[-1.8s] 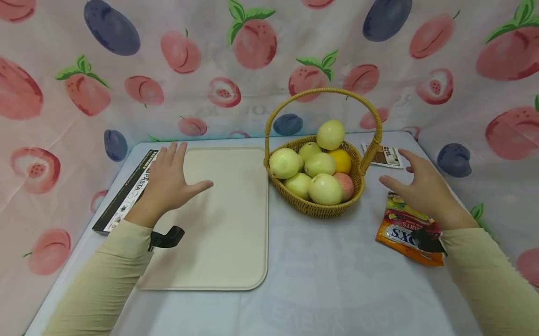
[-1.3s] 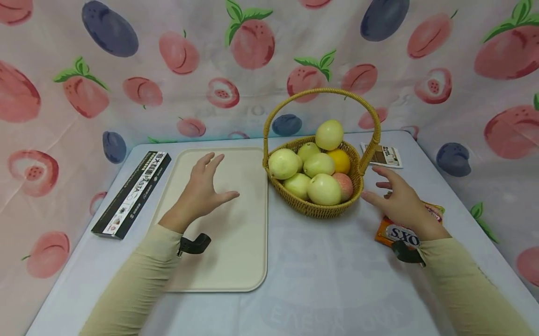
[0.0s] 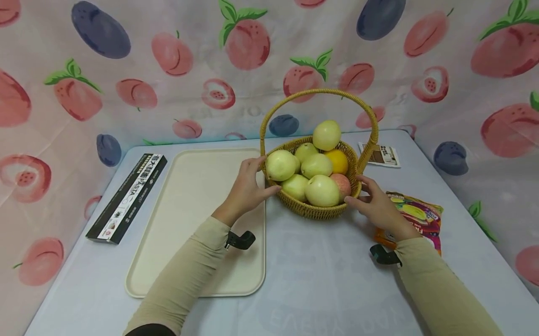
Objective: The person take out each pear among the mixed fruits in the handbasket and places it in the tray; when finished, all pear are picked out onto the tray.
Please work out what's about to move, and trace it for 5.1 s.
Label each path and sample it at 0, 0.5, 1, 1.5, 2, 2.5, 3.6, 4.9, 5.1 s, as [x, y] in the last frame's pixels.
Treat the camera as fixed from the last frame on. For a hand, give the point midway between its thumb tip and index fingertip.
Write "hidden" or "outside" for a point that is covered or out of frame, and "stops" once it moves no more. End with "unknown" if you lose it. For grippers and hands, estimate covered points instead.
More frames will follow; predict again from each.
pale yellow-green pear: [280, 165] [282, 165] [287, 164] [288, 163] [289, 162] [290, 161] [246, 183] [204, 175] [198, 170]
left hand: [275, 172] [280, 169] [289, 167] [292, 161] [295, 157] [295, 157] [251, 181] [207, 167] [201, 162]

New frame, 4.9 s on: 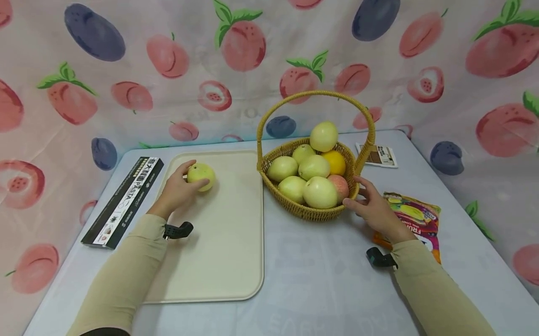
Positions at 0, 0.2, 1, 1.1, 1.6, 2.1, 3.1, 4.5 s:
pale yellow-green pear: [200, 177] [195, 172] [182, 164] [181, 165] [179, 163] [177, 162] [172, 164] [173, 160]
left hand: [203, 169] [198, 165] [183, 156] [182, 155] [180, 154] [176, 154] [171, 155] [174, 137]

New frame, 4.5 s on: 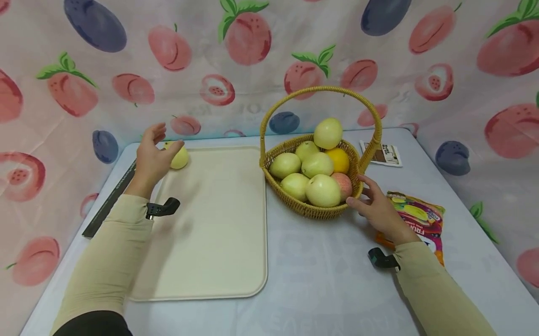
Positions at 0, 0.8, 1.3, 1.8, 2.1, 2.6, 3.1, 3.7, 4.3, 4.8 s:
large pale yellow-green pear: [323, 190] [323, 190] [323, 190] [323, 190] [323, 190] [325, 191] [323, 192] [321, 191] [313, 185] [299, 184]
left hand: [176, 132] [238, 160] [285, 185] [316, 185] [325, 179] [336, 182] [330, 188] [328, 188] [318, 181] [300, 181]

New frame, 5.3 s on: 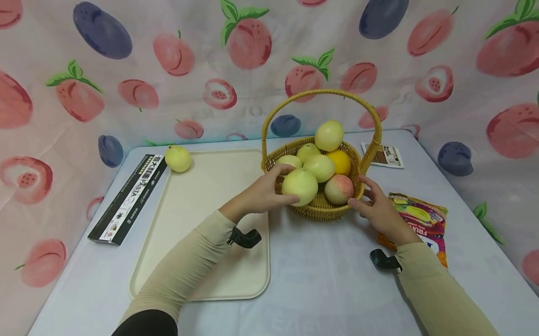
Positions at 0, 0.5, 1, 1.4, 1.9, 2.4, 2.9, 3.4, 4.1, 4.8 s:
large pale yellow-green pear: [300, 187] [297, 189] [275, 184] [251, 175] [229, 171] [218, 163] [218, 158] [215, 158] [219, 154] [221, 151]
left hand: [298, 184] [300, 186] [277, 182] [251, 173] [229, 170] [218, 161] [217, 155] [215, 155] [218, 151] [220, 149]

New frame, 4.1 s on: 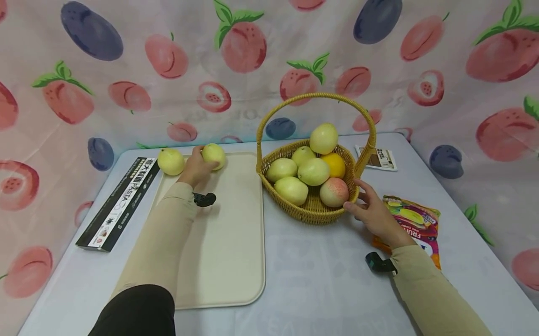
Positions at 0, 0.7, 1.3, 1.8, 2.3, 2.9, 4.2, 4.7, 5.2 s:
left hand: [213, 154] [214, 151] [214, 150] [215, 145] [230, 162] [268, 186] [313, 166] [316, 165] [318, 169]

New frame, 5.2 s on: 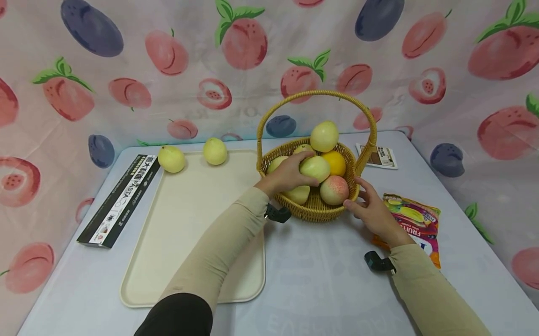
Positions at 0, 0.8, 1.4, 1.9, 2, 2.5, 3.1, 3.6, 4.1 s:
pale green pear: [315, 170] [315, 170] [312, 169] [314, 170] [315, 171] [314, 169] [306, 164] [281, 174] [245, 179]
left hand: [319, 167] [318, 165] [316, 162] [320, 166] [321, 167] [321, 166] [309, 158] [283, 169] [247, 175]

